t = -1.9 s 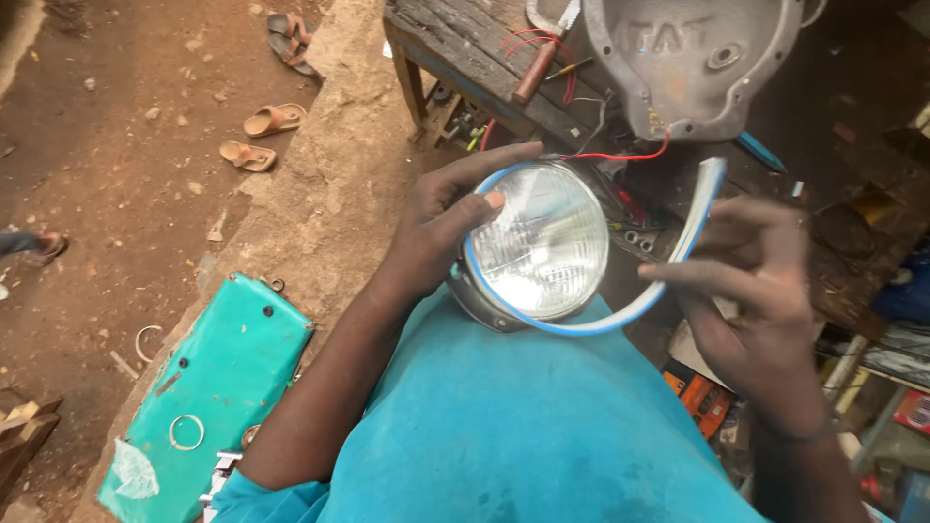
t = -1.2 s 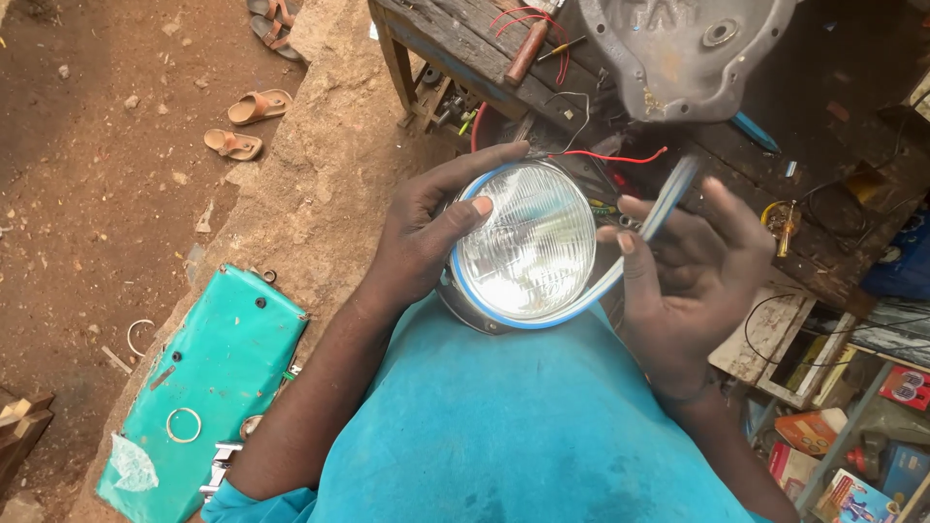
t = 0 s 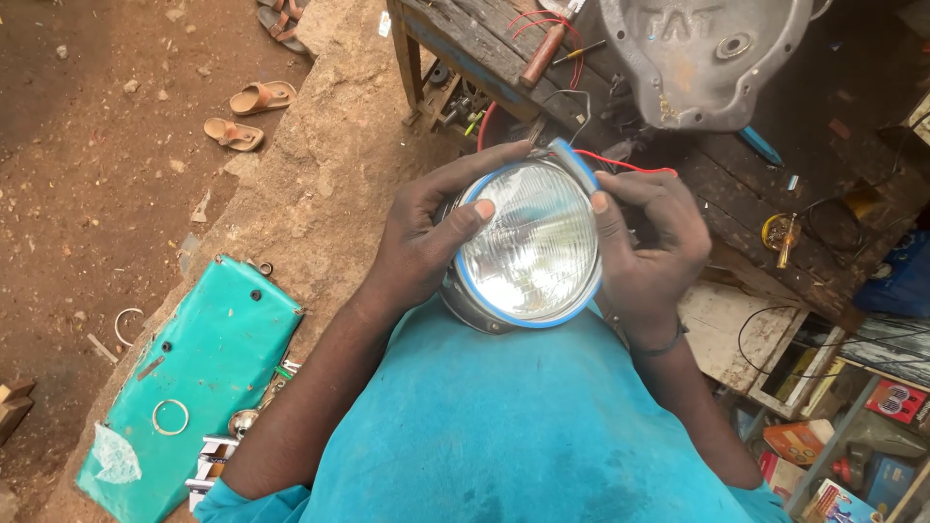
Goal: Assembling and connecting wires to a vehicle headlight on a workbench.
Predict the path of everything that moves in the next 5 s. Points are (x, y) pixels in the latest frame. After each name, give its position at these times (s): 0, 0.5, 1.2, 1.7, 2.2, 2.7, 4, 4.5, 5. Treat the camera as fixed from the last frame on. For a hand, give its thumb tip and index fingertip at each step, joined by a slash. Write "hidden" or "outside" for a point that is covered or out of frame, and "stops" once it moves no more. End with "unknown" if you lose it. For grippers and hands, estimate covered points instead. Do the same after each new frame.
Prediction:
round glass headlight: (527, 243) (527, 245) (528, 249) (524, 250) (521, 252) (520, 254) (513, 293) (520, 235) (515, 227)
blue and white LED strip with red wire: (533, 323) (532, 324) (531, 328) (528, 328) (527, 330) (526, 329) (505, 361) (513, 314) (509, 305)
left hand: (492, 211)/(515, 151) (494, 214)/(519, 151) (501, 218)/(522, 155) (494, 220)/(517, 156) (496, 223)/(516, 159) (495, 228)/(513, 157) (483, 271)/(499, 197) (483, 215)/(506, 135) (472, 206)/(498, 137)
right hand: (596, 194)/(604, 176) (594, 192)/(600, 174) (599, 194)/(587, 167) (599, 204)/(584, 169) (577, 186)/(579, 163) (568, 184)/(565, 178) (550, 222)/(529, 205) (571, 166)/(546, 142) (559, 165)/(543, 143)

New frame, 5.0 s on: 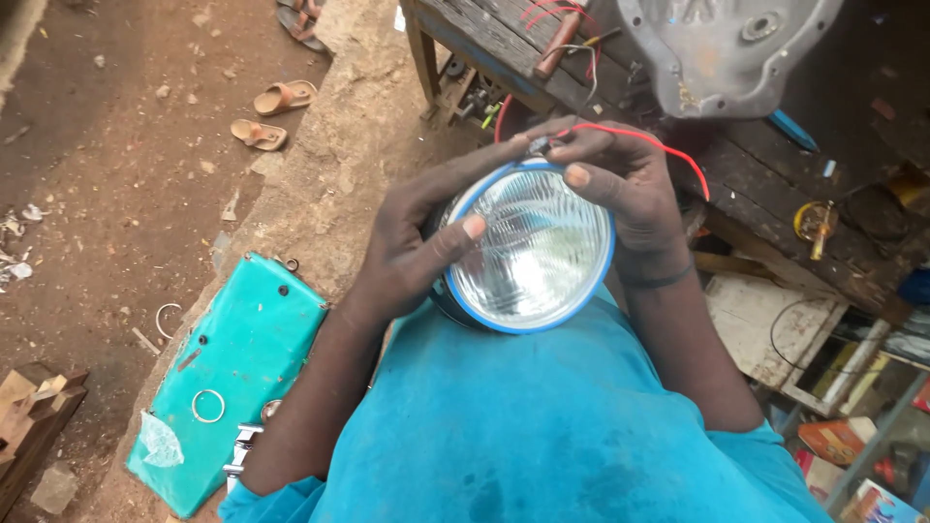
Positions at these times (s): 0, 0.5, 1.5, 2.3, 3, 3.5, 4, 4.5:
round glass headlight: (526, 248) (535, 252) (527, 254) (523, 260) (521, 266) stops
left hand: (480, 231)/(508, 156) (484, 243)/(517, 158) (474, 243)/(496, 170) (480, 234)/(488, 190) stops
right hand: (572, 183)/(556, 159) (582, 184)/(559, 164) (569, 184)/(544, 169) (567, 193)/(549, 175) (559, 198)/(538, 184) (558, 197)/(542, 186) (551, 195)/(531, 183) (553, 194)/(534, 183)

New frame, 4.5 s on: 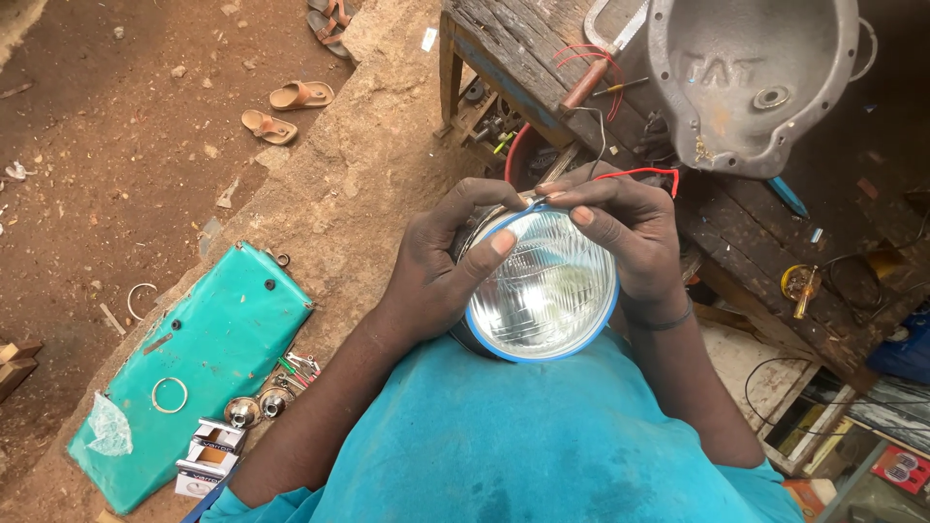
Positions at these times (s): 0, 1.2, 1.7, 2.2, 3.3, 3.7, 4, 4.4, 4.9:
round glass headlight: (539, 283) (535, 260) (518, 242) (522, 244) (546, 304) (554, 303) (551, 304) (543, 303) (538, 306)
blue and white LED strip with red wire: (529, 359) (532, 339) (518, 288) (524, 299) (534, 376) (536, 372) (534, 372) (529, 371) (524, 371)
left hand: (509, 239)/(516, 206) (485, 203)/(495, 181) (470, 182)/(484, 179) (477, 183)/(491, 180) (533, 246)/(544, 230) (555, 257)/(567, 234) (548, 254)/(555, 236) (539, 257)/(535, 227) (530, 280)/(517, 228)
right hand: (577, 217)/(559, 204) (564, 188)/(538, 171) (536, 175)/(514, 174) (548, 179)/(523, 174) (586, 237)/(576, 214) (607, 246)/(598, 226) (600, 247)/(590, 229) (591, 247)/(580, 228) (586, 264)/(563, 247)

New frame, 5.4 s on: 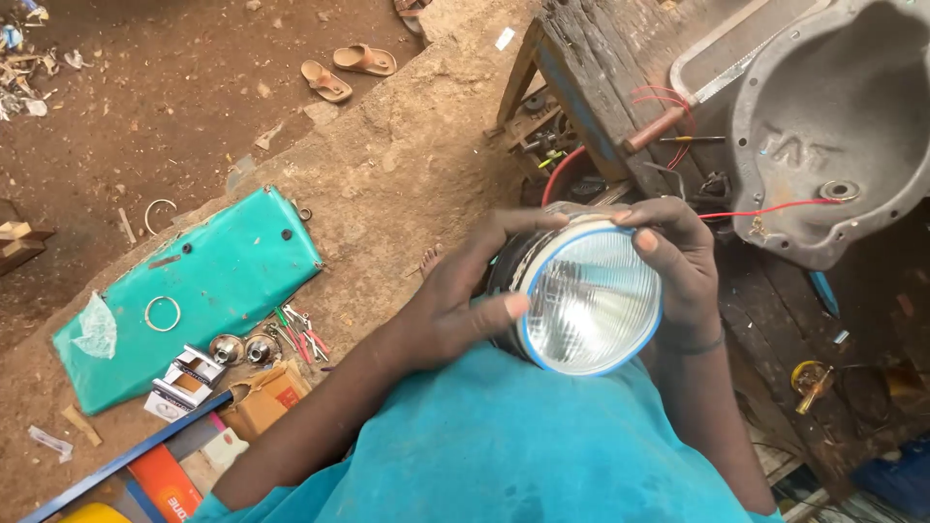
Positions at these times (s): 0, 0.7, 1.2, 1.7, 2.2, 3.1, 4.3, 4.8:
round glass headlight: (584, 298) (609, 280) (609, 247) (598, 240) (585, 266) (576, 275) stops
blue and white LED strip with red wire: (573, 373) (617, 357) (626, 314) (588, 312) (568, 342) stops
left hand: (521, 304)/(549, 223) (593, 309)/(613, 202) (603, 261)/(593, 168) (556, 245)/(568, 164) (598, 205)/(618, 180) (607, 212)/(601, 201) (610, 206)/(606, 195) (605, 208)/(606, 195)
right hand: (641, 245)/(629, 231) (659, 217)/(642, 200) (651, 195)/(623, 180) (663, 190)/(644, 172) (655, 212)/(639, 193) (637, 219)/(638, 194) (652, 238)/(662, 227) (653, 235)/(652, 221)

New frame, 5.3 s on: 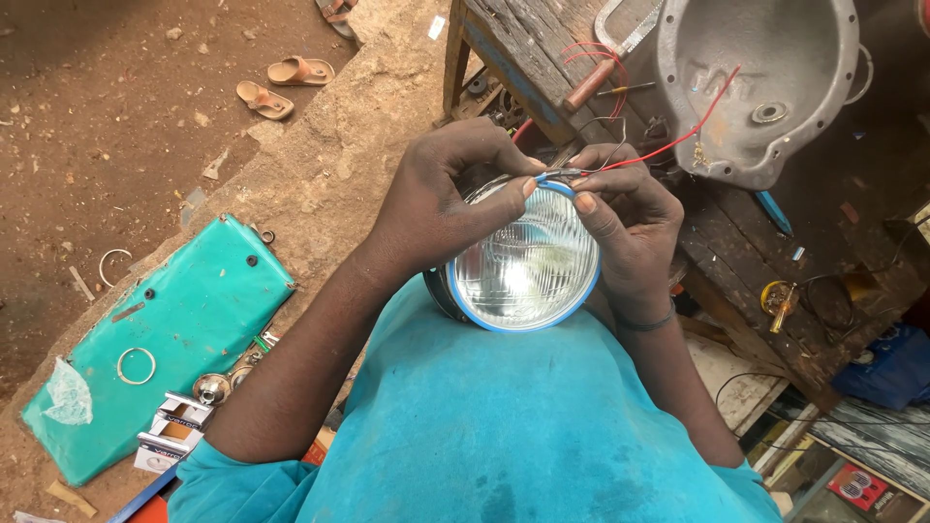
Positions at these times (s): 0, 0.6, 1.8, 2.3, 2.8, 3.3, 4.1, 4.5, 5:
round glass headlight: (520, 257) (518, 265) (512, 264) (518, 256) (522, 249) (497, 166) outside (503, 22) outside
blue and white LED strip with red wire: (514, 330) (512, 338) (511, 336) (522, 327) (524, 313) (489, 226) outside (480, 88) (470, 54)
left hand: (524, 195)/(526, 174) (520, 203)/(514, 186) (510, 185)/(508, 194) (503, 188)/(510, 185) (511, 181)/(513, 177) (500, 103)/(508, 92) outside outside outside
right hand: (576, 206)/(579, 189) (567, 208)/(571, 194) (557, 205)/(559, 190) (559, 191)/(549, 171) (556, 187)/(541, 159) (541, 118)/(537, 99) (546, 10)/(551, 4) (579, 13)/(574, 8) outside

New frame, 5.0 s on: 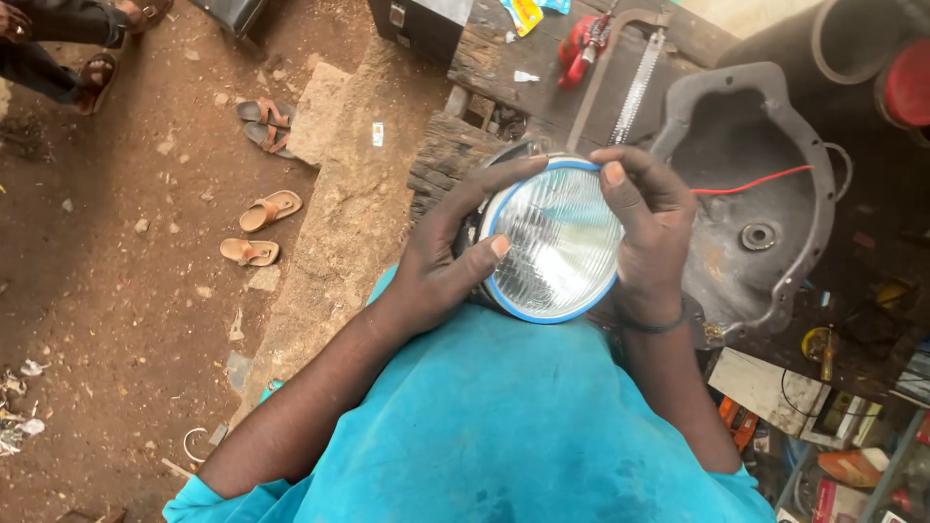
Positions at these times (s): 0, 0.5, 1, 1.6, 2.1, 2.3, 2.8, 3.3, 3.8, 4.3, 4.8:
round glass headlight: (549, 241) (623, 256) (671, 325) (631, 376) (614, 354) (605, 337) (550, 251) (564, 257) (560, 256) (557, 276) (550, 265)
blue and white LED strip with red wire: (546, 320) (604, 344) (666, 403) (590, 437) (571, 416) (568, 404) (507, 322) (528, 325) (547, 326) (504, 330) (511, 285)
small white glue tube: (526, 77) (526, 77) (526, 77) (537, 92) (556, 111) (578, 156) (613, 66) (645, 117) (648, 132) (638, 172) (608, 204)
left hand: (508, 246)/(531, 169) (590, 275)/(599, 165) (495, 85)/(494, 73) (531, 99)/(531, 87) (553, 118)/(548, 109) (565, 169)/(565, 152) (597, 95)/(600, 85) (625, 139)/(620, 122) (622, 150)/(624, 133) (599, 170)/(600, 177) (594, 197)/(624, 207)
right hand: (610, 174)/(600, 163) (692, 179)/(678, 167) (761, 267)/(739, 260) (730, 362)/(711, 345) (714, 339)/(695, 320) (705, 315)/(686, 300) (634, 225)/(627, 206) (645, 231)/(634, 216) (638, 216)/(639, 178) (629, 222)/(630, 194) (658, 206)/(644, 190)

